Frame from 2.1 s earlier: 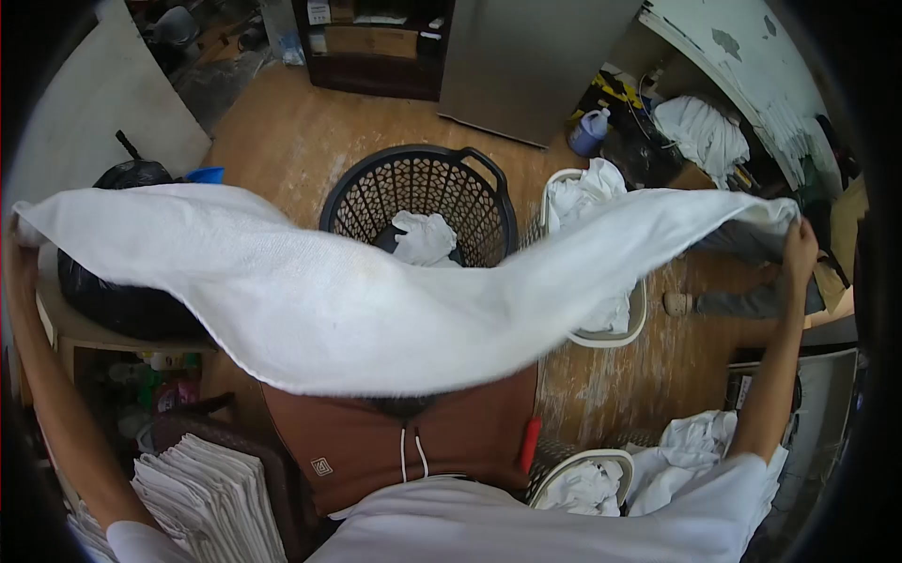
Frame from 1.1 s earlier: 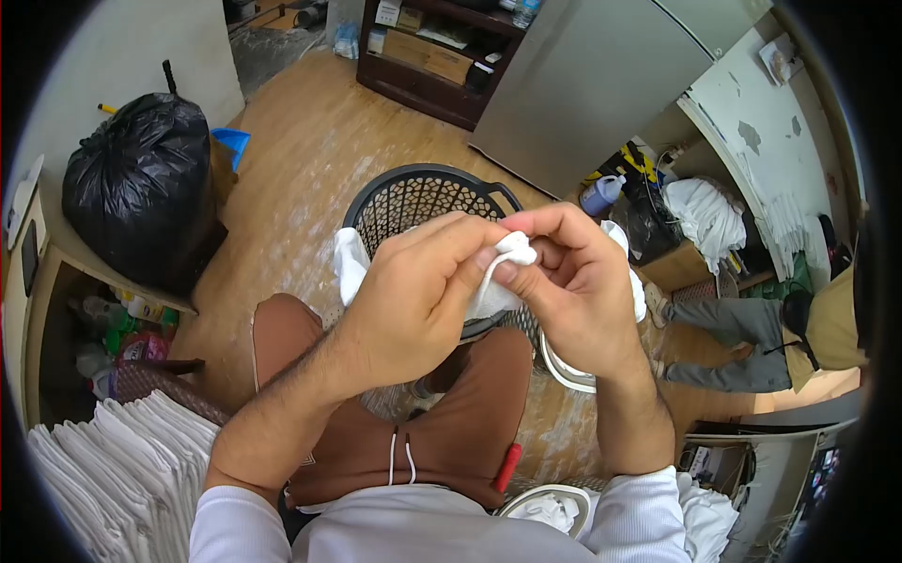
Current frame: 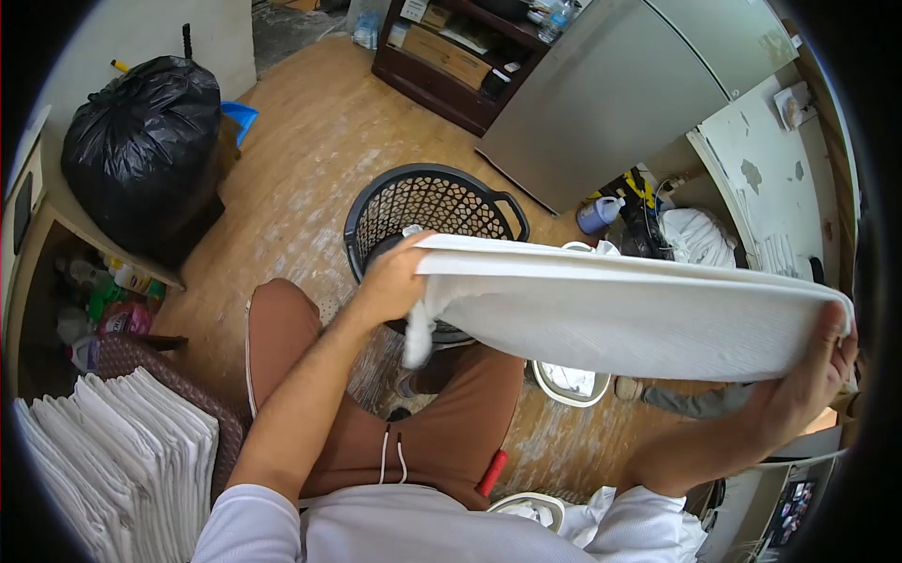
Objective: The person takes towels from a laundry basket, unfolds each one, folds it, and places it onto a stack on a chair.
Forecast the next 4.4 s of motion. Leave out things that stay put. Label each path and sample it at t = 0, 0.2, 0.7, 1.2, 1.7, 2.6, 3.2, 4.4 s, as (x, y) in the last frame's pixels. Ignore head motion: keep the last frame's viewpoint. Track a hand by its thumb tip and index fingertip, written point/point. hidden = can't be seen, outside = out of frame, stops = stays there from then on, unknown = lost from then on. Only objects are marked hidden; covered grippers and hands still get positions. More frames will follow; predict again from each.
white towel: (620, 310) (607, 324) (523, 197) (553, 151) (733, 239) (648, 122) (438, 406) (395, 362)
left hand: (421, 265)/(438, 247) (368, 255)/(387, 240) (149, 24)/outside outside unknown

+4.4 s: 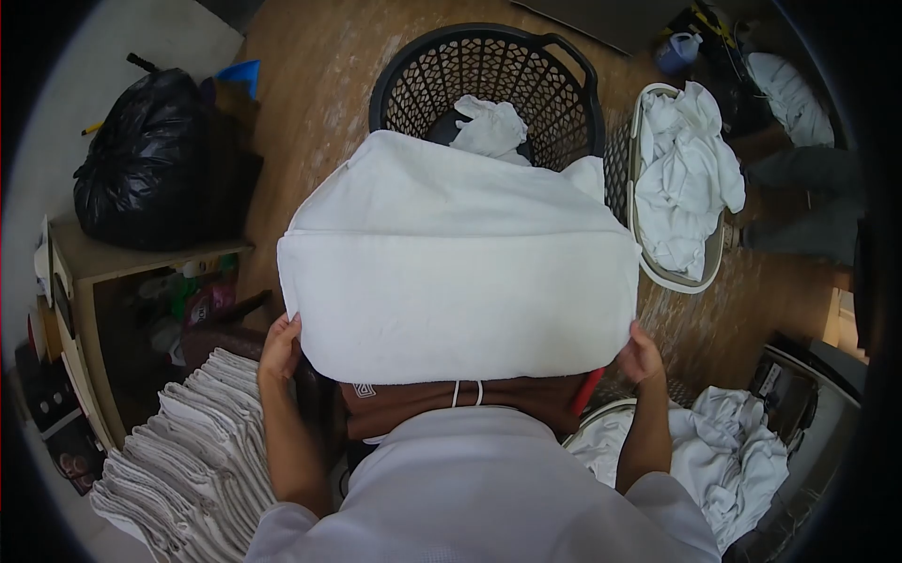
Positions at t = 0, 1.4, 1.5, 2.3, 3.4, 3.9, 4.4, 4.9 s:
white towel: (458, 267) (457, 274) (457, 274) (455, 259) (461, 334) (451, 331) (452, 332) (458, 301)
left hand: (298, 314)/(310, 305) (325, 186)/(317, 186) (329, 176)/(322, 175) (251, 126)/(243, 125) (284, 389)/(286, 382) (281, 259)/(282, 259) (276, 289)/(288, 283) (220, 279)/(222, 280)
right hand: (635, 320)/(616, 315) (602, 177)/(584, 187) (608, 169)/(595, 174) (676, 143)/(666, 143) (635, 391)/(632, 375) (632, 270)/(620, 264) (628, 294)/(610, 295) (711, 262)/(698, 246)

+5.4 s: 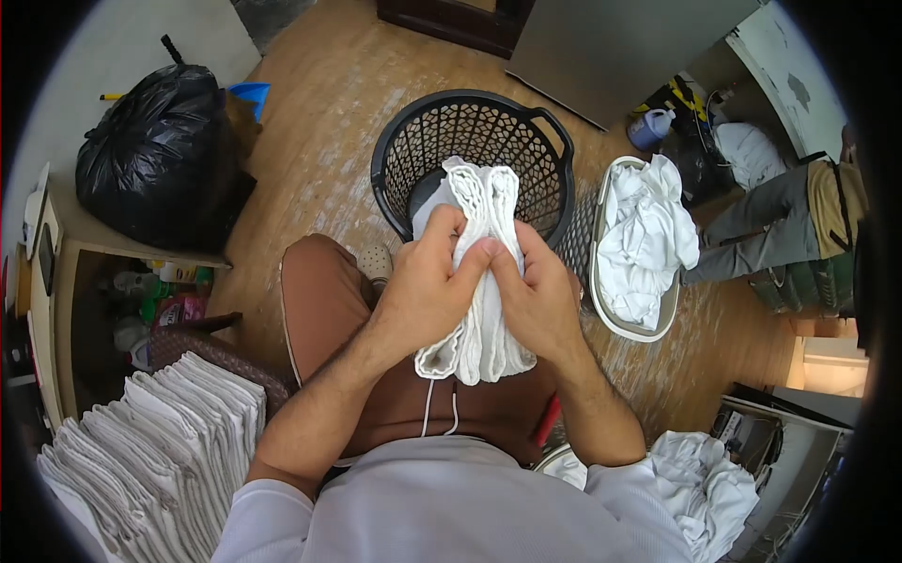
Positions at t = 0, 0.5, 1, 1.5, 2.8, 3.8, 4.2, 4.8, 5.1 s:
white towel: (479, 274) (437, 252) (223, 222) hidden (71, 465) stops
white towel: (434, 204) (434, 204) (434, 204) (434, 204) (434, 204) (456, 195) (455, 200) (451, 168) (474, 219)
left hand: (486, 243)/(468, 233) (356, 208)/(365, 205) (97, 280)/(128, 220) unknown
right hand: (495, 244)/(495, 227) (472, 239)/(467, 187) (649, 16)/(562, 6) unknown

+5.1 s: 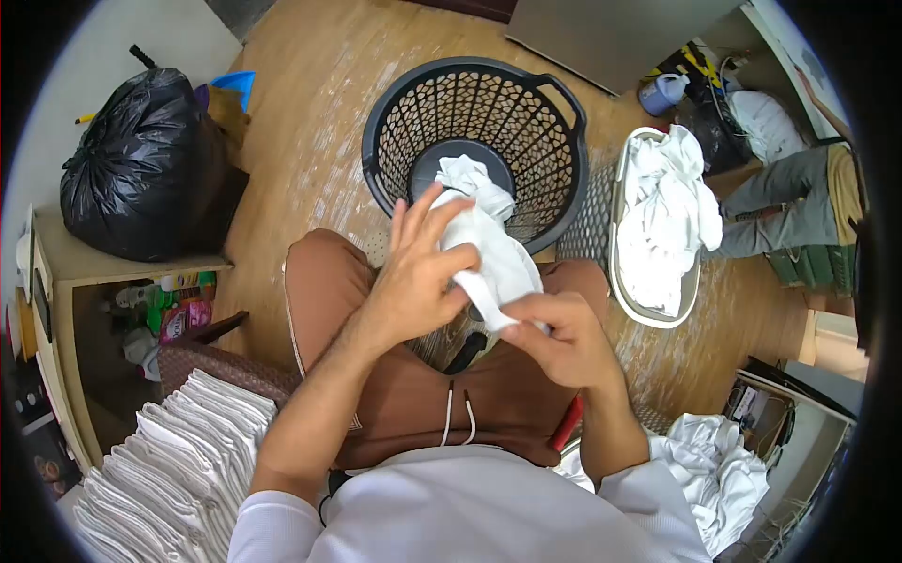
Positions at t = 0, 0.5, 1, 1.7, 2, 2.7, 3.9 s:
white towel: (482, 239) (499, 274) (491, 257) (489, 265) (566, 317) (675, 312) (508, 371)
left hand: (456, 281)/(469, 258) (490, 350)/(502, 338) (490, 340)/(491, 329) (505, 354)/(525, 341) (489, 287)/(510, 278) (287, 84)/(297, 59) (461, 321)/(470, 308)
right hand: (507, 328)/(500, 319) (531, 379)/(523, 343) (510, 365)/(523, 333) (543, 352)/(539, 341) (713, 394)/(712, 384) unknown

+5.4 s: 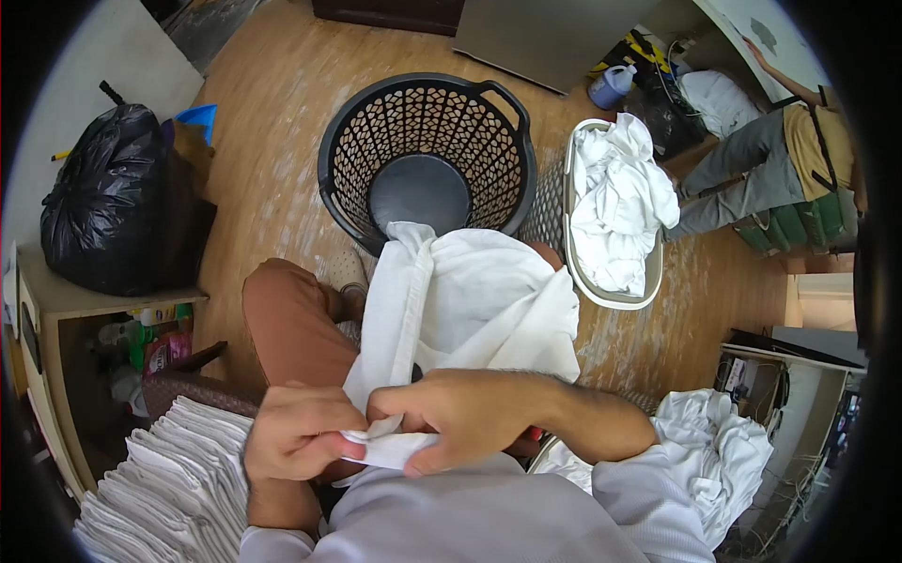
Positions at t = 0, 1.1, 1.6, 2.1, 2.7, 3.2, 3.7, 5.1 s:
white towel: (465, 317) (294, 368) (315, 323) (336, 321) (249, 342) (203, 335) (214, 324) outside
right hand: (424, 472)/(383, 432) (531, 407)/(516, 351) (544, 359)/(526, 311) (552, 334)/(541, 301) (433, 367)/(426, 326) (370, 379)/(368, 336) (407, 329)/(394, 319) unknown

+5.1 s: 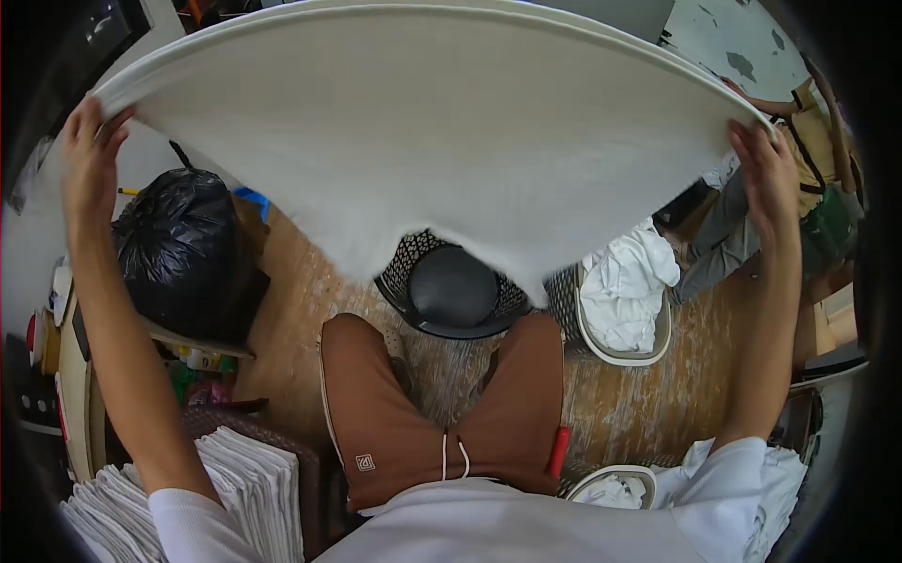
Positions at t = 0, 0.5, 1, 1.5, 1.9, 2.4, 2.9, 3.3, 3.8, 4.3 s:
white towel: (444, 134) (443, 334) (446, 432) (438, 382) (438, 382) (446, 385) (443, 387) (441, 390) (450, 353) (449, 418)
left hand: (91, 99)/(103, 96) (153, 421)/(167, 412) (132, 505)/(152, 506) (270, 355)/(277, 364) (292, 362)/(304, 365) (307, 405)/(308, 417) (283, 365)/(295, 377) (320, 308)/(328, 323) (241, 336)/(228, 308) (277, 445)/(288, 436)
right hand: (759, 122)/(749, 111) (716, 408)/(724, 403) (734, 488)/(738, 476) (600, 340)/(598, 343) (584, 353)/(571, 356) (609, 410)/(594, 415) (595, 376)/(580, 386) (565, 295)/(548, 308) (651, 321)/(643, 307) (614, 434)/(608, 428)

